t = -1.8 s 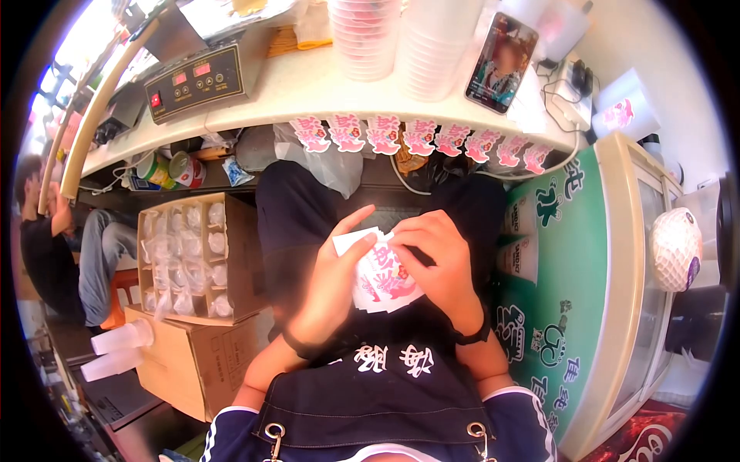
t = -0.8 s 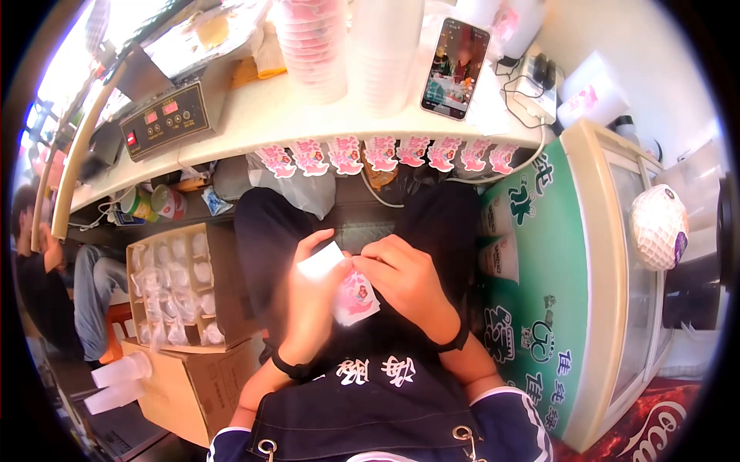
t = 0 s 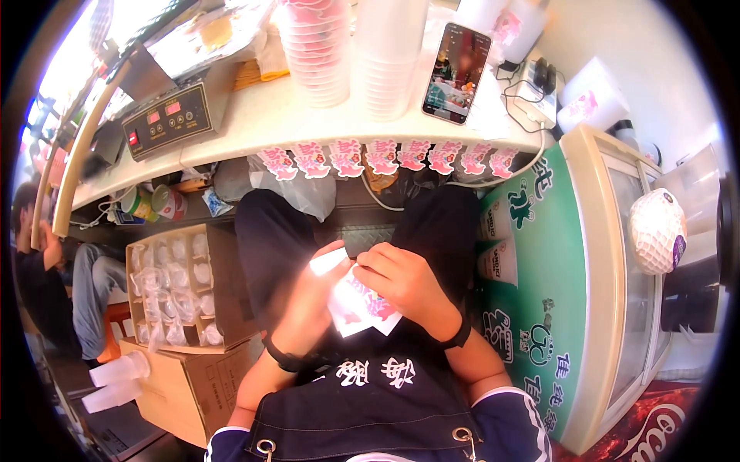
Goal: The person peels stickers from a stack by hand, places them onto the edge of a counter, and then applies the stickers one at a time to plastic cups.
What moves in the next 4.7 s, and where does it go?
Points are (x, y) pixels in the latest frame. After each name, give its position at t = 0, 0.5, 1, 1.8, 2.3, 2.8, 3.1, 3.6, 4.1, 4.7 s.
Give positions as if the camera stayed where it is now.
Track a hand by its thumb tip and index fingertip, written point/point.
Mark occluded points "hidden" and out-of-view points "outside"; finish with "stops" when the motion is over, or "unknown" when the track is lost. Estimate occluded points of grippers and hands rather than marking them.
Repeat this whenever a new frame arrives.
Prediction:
stack of pink sticker sheets: (345, 292) (342, 292) (340, 297) (340, 295) (341, 295) (340, 295) (345, 299) (349, 307) (347, 308) (349, 315)
pink cartoon sticker: (372, 301) (374, 303) (373, 306) (376, 302) (377, 304) (372, 299) (373, 293) (373, 286) (376, 277) (389, 281)
white backing paper: hidden hidden hidden hidden hidden hidden hidden (376, 296) (373, 282) (375, 277)
left hand: (347, 260)/(344, 239) (348, 262)/(340, 239) (334, 271)/(344, 263) (336, 267)/(343, 256) (337, 268)/(342, 253) (341, 265)/(344, 244) (337, 256)/(351, 243) (355, 260)/(357, 268) (347, 261)/(350, 264) (345, 255)/(363, 262)
right hand: (368, 281)/(360, 268) (370, 284)/(361, 267) (366, 285)/(356, 268) (366, 282)/(356, 265) (366, 285)/(359, 271) (364, 289)/(364, 277) (376, 271)/(383, 262) (378, 271)/(373, 256) (388, 292)/(389, 295) (422, 278)/(428, 271)

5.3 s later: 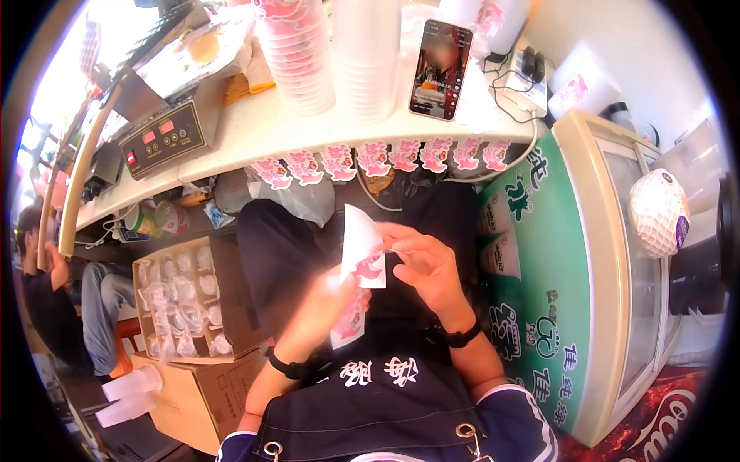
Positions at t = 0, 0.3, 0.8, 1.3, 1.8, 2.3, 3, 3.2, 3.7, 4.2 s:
stack of pink sticker sheets: (347, 314) (347, 313) (323, 319) (268, 333) (269, 339) (272, 340) stops
pink cartoon sticker: (369, 254) (396, 255) (419, 244) (241, 202) (238, 190) (236, 179) (230, 188) (232, 187) (229, 180) (230, 178)
white backing paper: (362, 247) (367, 254) (334, 260) (257, 280) (255, 287) (260, 283) stops
left hand: (357, 273)/(368, 271) (354, 270)/(367, 271) (320, 275)/(332, 271) (255, 295)/(262, 289) stops
right hand: (394, 267)/(395, 242) (408, 271)/(408, 243) (435, 225)/(425, 157) (237, 186)/(257, 127) (230, 169)/(259, 119) (233, 165)/(272, 114) (229, 176)/(254, 117) (229, 168)/(253, 113) (232, 166)/(263, 114) (224, 165)/(264, 114)

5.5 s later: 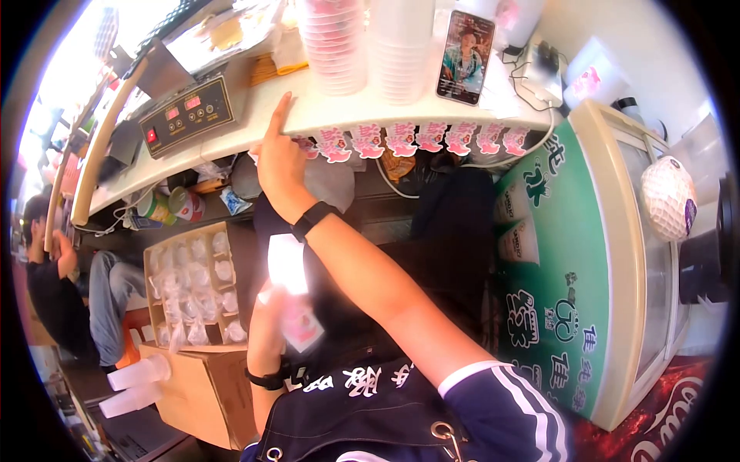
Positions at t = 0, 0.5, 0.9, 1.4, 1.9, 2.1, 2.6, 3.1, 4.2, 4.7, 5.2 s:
stack of pink sticker sheets: hidden (301, 317) (342, 297) (361, 270) (394, 265) (395, 264) (387, 261) (385, 265) (384, 276) (361, 276) (285, 277)
white backing paper: hidden (293, 257) (362, 233) (501, 82) (503, 85) (503, 85) (503, 85) (503, 85) (503, 85) (503, 85) hidden
pink cartoon sticker: hidden hidden hidden (367, 279) (411, 273) (421, 272) (423, 274) (422, 275) (407, 282) (404, 291) (318, 244)
white backing paper: hidden hidden hidden hidden hidden hidden hidden hidden hidden (405, 277) (279, 257)
right hand: (258, 145)/(295, 93) (284, 204)/(295, 139) (373, 237)/(355, 200) (506, 75)/(505, 63) (444, 243)/(438, 226) (444, 248)/(441, 223) (426, 255)/(421, 230) (433, 260)/(429, 244) (419, 282)/(416, 271) (420, 286)/(429, 277) (296, 220)/(288, 190)

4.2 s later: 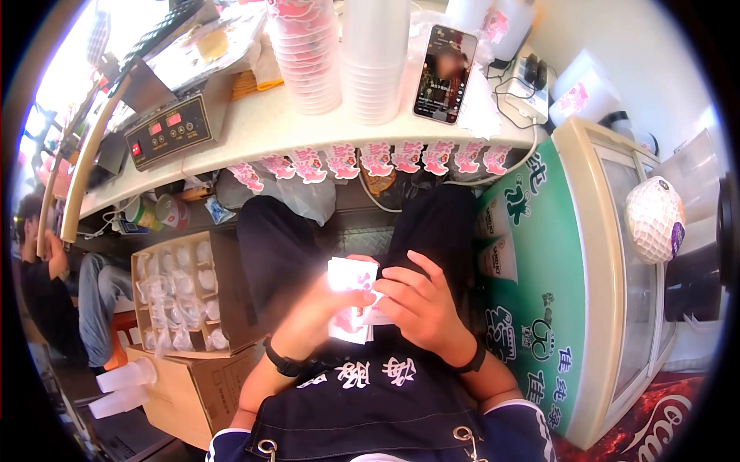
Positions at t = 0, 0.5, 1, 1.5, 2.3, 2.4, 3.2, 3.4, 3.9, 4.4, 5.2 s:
stack of pink sticker sheets: (351, 298) (333, 294) (261, 293) (238, 298) (221, 290) (221, 291) (288, 277) (303, 274) (333, 262) (352, 279) (351, 290)
pink cartoon sticker: (376, 303) (374, 311) (291, 263) (250, 271) (207, 189) (206, 191) (215, 183) stops
white backing paper: hidden (364, 305) (247, 282) (224, 275) (224, 281) (225, 282) (338, 205) (498, 121) (479, 105) stops
pink cartoon sticker: hidden hidden hidden hidden hidden hidden (292, 281) (307, 277) (350, 261) (378, 276) (374, 299)
left hand: (366, 296)/(369, 262) (338, 288)/(345, 265) (235, 269)/(264, 258) (233, 281)/(234, 257) (220, 284)/(220, 268) (222, 287)/(220, 270) (278, 263)/(292, 237) (301, 259)/(312, 234) (347, 254)/(340, 234) (383, 286)/(369, 246) (353, 267)/(369, 258)
right hand: (384, 306)/(380, 297) (380, 314)/(386, 308) (264, 246)/(254, 218) (232, 271)/(223, 221) (205, 170)/(216, 127) (206, 166)/(222, 118) (381, 186)/(392, 159) (510, 112)/(538, 101) (459, 129)/(465, 116) (380, 259)/(382, 238) (384, 288)/(376, 272)

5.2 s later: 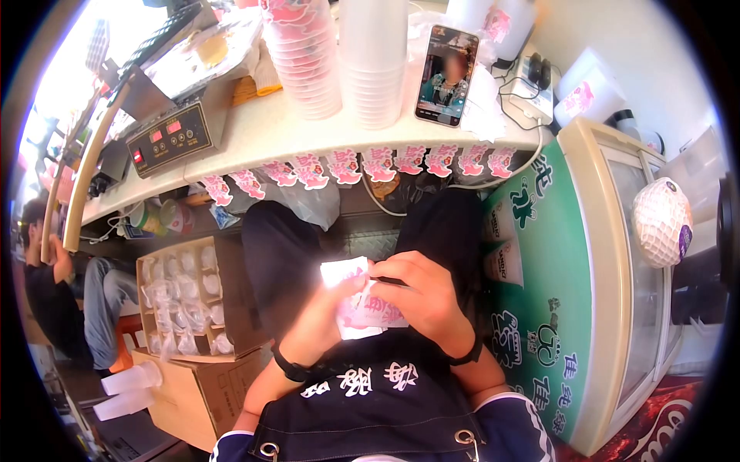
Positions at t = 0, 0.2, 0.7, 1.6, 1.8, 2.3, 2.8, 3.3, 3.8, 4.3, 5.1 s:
stack of pink sticker sheets: (353, 298) (349, 297) (344, 295) (306, 282) (302, 285) (303, 285) (303, 287) (308, 286) (289, 294) (287, 298) (285, 301)
pink cartoon sticker: (376, 307) (377, 309) (408, 305) (379, 19) (376, 5) (385, 7) (382, 13) (376, 10) outside outside outside
white backing paper: hidden hidden (373, 302) (349, 280) (353, 276) (345, 282) (350, 280) (349, 284) (335, 286) stops
translucent plastic cup: hidden hidden hidden (367, 3) (367, 3) (367, 3) (367, 3) (372, 1) outside outside outside
left hand: (355, 274)/(371, 265) (359, 281)/(369, 264) (349, 281)/(354, 263) (328, 268)/(327, 250) (324, 271)/(323, 252) (321, 273)/(319, 253) (321, 276)/(318, 258) (325, 277)/(327, 254) (309, 282)/(308, 261) stops
right hand: (386, 296)/(378, 281) (383, 297)/(378, 288) (437, 299)/(445, 291) outside outside (373, 44)/(414, 2) outside outside outside unknown

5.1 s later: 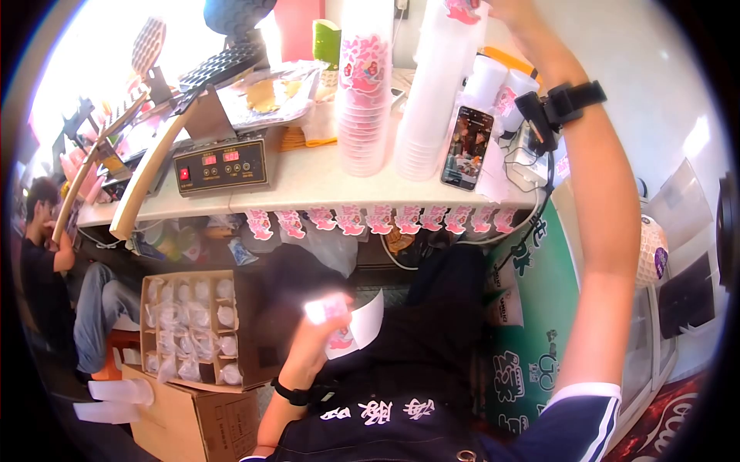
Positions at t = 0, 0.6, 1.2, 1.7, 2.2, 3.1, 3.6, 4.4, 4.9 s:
stack of pink sticker sheets: (334, 325) (384, 296) (445, 258) (455, 241) (379, 200) (357, 169) stops
pink cartoon sticker: (462, 8) (426, 30) (381, 63) stops
white backing paper: (368, 320) (425, 291) (483, 256) (495, 162) (497, 174) stops
translucent plastic cup: (460, 12) (427, 31) (389, 57) stops
translucent plastic cup: (439, 72) (439, 72) (439, 72) (439, 72) (439, 72) (439, 72) (442, 74) (474, 165) (435, 226)
pink cartoon sticker: (503, 219) (503, 219) (503, 219) (503, 219) (503, 219) (503, 219) (516, 219) (537, 259) (450, 254)

